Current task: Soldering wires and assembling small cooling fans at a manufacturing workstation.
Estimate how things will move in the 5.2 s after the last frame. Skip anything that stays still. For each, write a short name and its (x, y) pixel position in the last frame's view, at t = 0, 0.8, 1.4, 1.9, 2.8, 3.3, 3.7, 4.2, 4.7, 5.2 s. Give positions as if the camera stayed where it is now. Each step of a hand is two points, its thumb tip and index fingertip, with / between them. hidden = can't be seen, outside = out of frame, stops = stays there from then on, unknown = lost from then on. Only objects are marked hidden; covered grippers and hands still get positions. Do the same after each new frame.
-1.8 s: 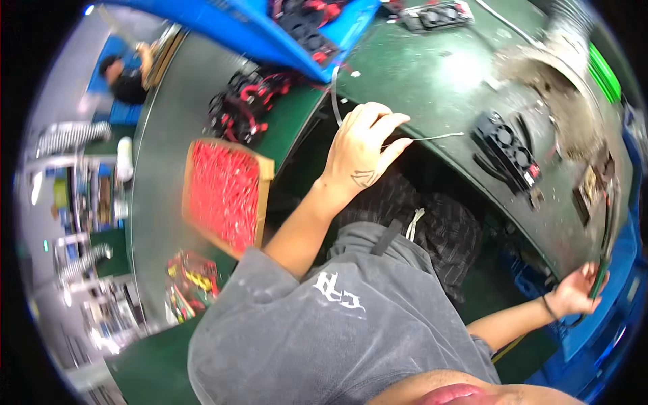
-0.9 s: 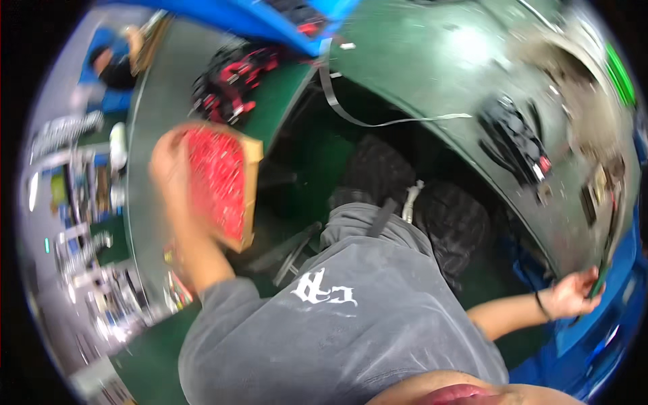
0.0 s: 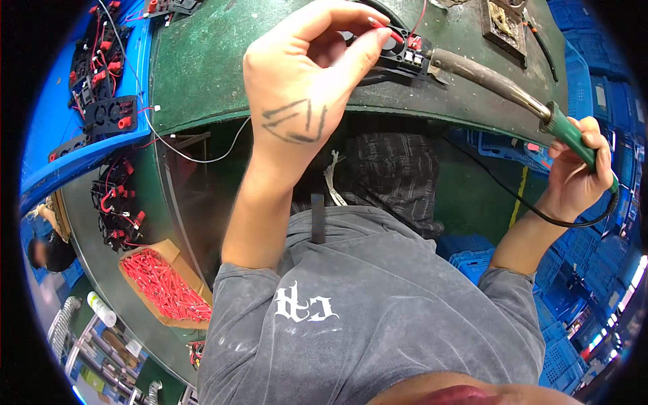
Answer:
green-handled soldering iron: (533, 105) (530, 102) (531, 102) (529, 100) (531, 98) (533, 104) (537, 100) (585, 97) (564, 84) (563, 86)
short thick red wire: (388, 30) (384, 35) (393, 43) (406, 43) (409, 37) stops
left hand: (398, 39)/(388, 18) (376, 33)/(374, 20) (430, 32)/(424, 14) (397, 40)/(401, 30) (409, 36)/(406, 26) (409, 39)/(406, 27) (410, 43)/(408, 28) (412, 42)/(413, 28) (429, 32)/(417, 32) (439, 14)/(425, 19)
right hand: (606, 157)/(586, 135) (611, 152)/(588, 132) (614, 153)/(591, 131) (614, 152)/(589, 129) (612, 156)/(592, 135) (610, 161)/(590, 139) (610, 159)/(592, 138) (605, 160)/(599, 138) (582, 138)/(578, 118) (581, 142)/(576, 120)

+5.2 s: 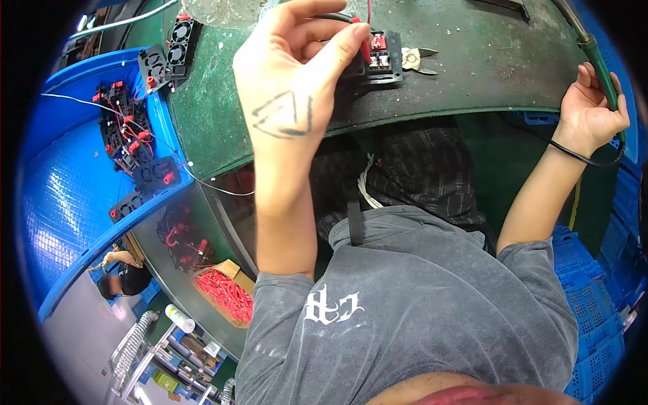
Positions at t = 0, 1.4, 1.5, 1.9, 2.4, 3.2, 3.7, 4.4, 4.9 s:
green-handled soldering iron: (580, 30) (572, 27) (572, 27) (572, 27) (572, 26) (571, 26) (573, 25) hidden (585, 64)
silver solder wire: (245, 194) (245, 194) (245, 194) (245, 194) (245, 194) (245, 194) (245, 194) (245, 194) (242, 160)
short thick red wire: (362, 43) (380, 44) (380, 43) (373, 47) (381, 44) (371, 46) stops
left hand: (369, 9)/(367, 18) (371, 53)/(365, 40) (377, 54)/(368, 41) (374, 57)/(365, 53) (375, 50)/(364, 47) (375, 43)/(365, 41) (364, 5)/(335, 3) (297, 25)/(287, 23) (270, 147)/(263, 144)

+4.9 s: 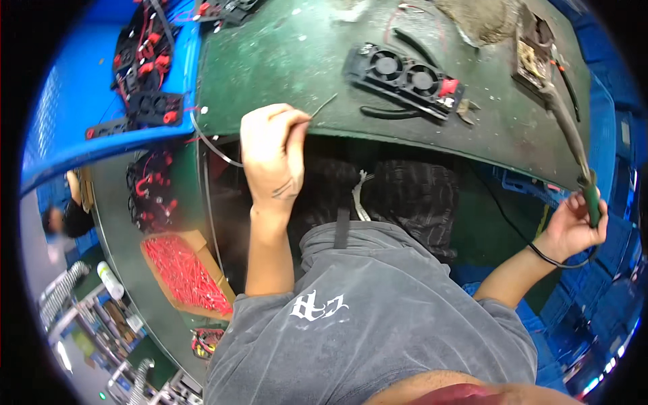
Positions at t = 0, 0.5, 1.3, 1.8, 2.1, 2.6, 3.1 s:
green-handled soldering iron: (578, 154) (534, 148) (520, 143) stops
silver solder wire: (304, 120) (281, 109) (460, 63) (464, 64) stops
left hand: (306, 125)/(303, 119) (268, 126)/(263, 113) (399, 58)/(415, 52) (401, 57)/(419, 52) (400, 55)/(419, 51) (405, 52)/(419, 49) (406, 54)/(421, 50)
right hand: (603, 217)/(599, 201) (586, 194)/(574, 181) (576, 185)/(561, 172) stops

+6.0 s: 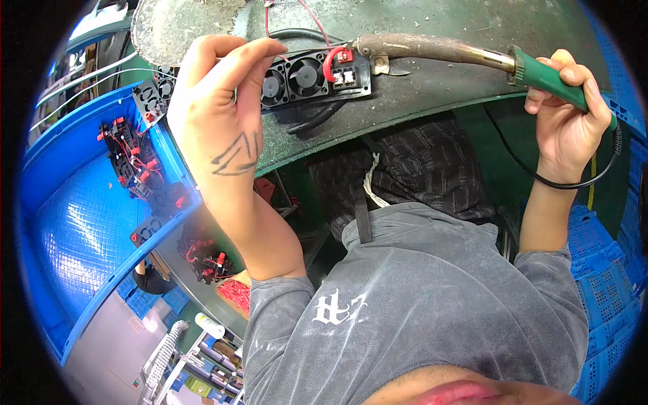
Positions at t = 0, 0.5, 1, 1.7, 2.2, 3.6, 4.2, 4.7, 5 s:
green-handled soldering iron: (491, 59) (491, 59) (491, 58) (492, 59) (491, 57) (512, 18) (505, 19) (512, 16) (518, 16)
silver solder wire: (289, 52) hidden hidden (289, 59) (293, 63) (280, 130) (296, 157) (294, 157) (291, 160)
short thick red wire: (328, 63) (328, 63) (328, 63) (328, 63) (328, 63) (328, 63) (341, 97) (326, 95) (314, 94)
black dual-fan panel: (302, 78) (302, 78) (302, 78) (302, 78) (302, 78) (302, 78) (299, 104) (281, 106) (273, 110)
right hand: (593, 88)/(564, 75) (592, 85)/(563, 72) (594, 87)/(566, 76) (593, 87)/(565, 73) (593, 87)/(565, 73) (600, 74)/(579, 50) (606, 76)/(582, 54) (607, 73)/(582, 50) (604, 70)/(581, 46)

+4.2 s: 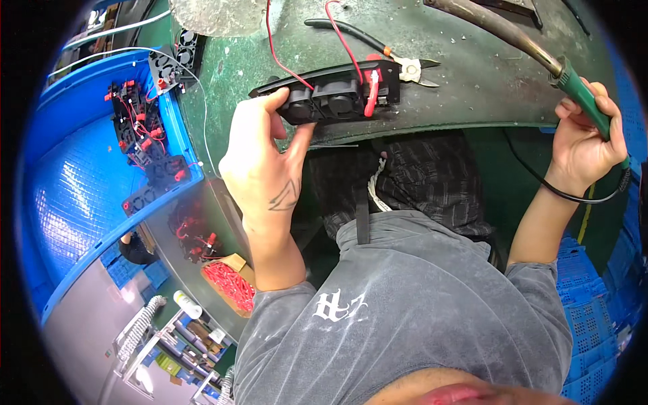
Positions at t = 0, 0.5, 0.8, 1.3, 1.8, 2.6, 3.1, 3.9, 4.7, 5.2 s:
green-handled soldering iron: (537, 53) (543, 51) (548, 52) (548, 53) (541, 49) (547, 36) (548, 37) (553, 42) (554, 47) (546, 44)
silver solder wire: (310, 147) (301, 149) (294, 151) (245, 165) (219, 81) (186, 210) (217, 197) stops
short thick red wire: (373, 96) (360, 92) (348, 88) (217, 79) (196, 36) (184, 48) (184, 48) hidden hidden hidden
black dual-fan panel: (326, 95) (313, 92) (305, 94) (232, 102) (207, 52) (201, 58) stops
black dual-fan panel: (166, 172) (166, 172) (166, 172) (166, 172) (166, 172) (166, 172) (155, 166) (164, 194) (286, 84) (304, 93)
left hand: (304, 127)/(282, 96) (296, 128)/(270, 105) (291, 129)/(262, 109) (241, 136)/(210, 129) (215, 66)/(199, 83) (223, 166)/(214, 154) (186, 149)/(183, 146) (194, 193)/(179, 203) (286, 104)/(296, 78) (341, 76)/(339, 26)
right hand: (619, 124)/(602, 101) (621, 121)/(603, 96) (619, 119)/(602, 93) (616, 110)/(599, 90) (613, 107)/(596, 87) (616, 98)/(594, 73) (615, 101)/(595, 74) (616, 103)/(600, 80) (621, 117)/(602, 87) (619, 114)/(599, 85)

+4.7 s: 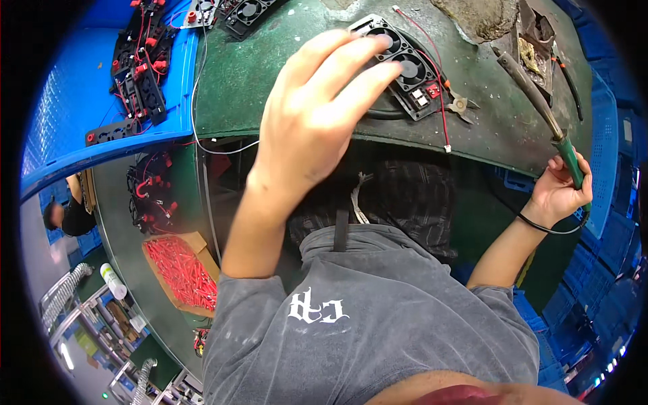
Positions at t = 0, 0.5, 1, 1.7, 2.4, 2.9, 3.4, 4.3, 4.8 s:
black dual-fan panel: (400, 67) (420, 84) (406, 92) (402, 87) (399, 86) (399, 79) (412, 79) (440, 82) (453, 53)
left hand: (358, 84)/(390, 67) (424, 85)/(440, 49) (441, 78)/(427, 67) (446, 58)/(411, 63) (437, 40)/(419, 26) (423, 20)/(397, 15) (422, 106)/(446, 63) (389, 135)/(415, 26) (410, 0)/(436, 58)

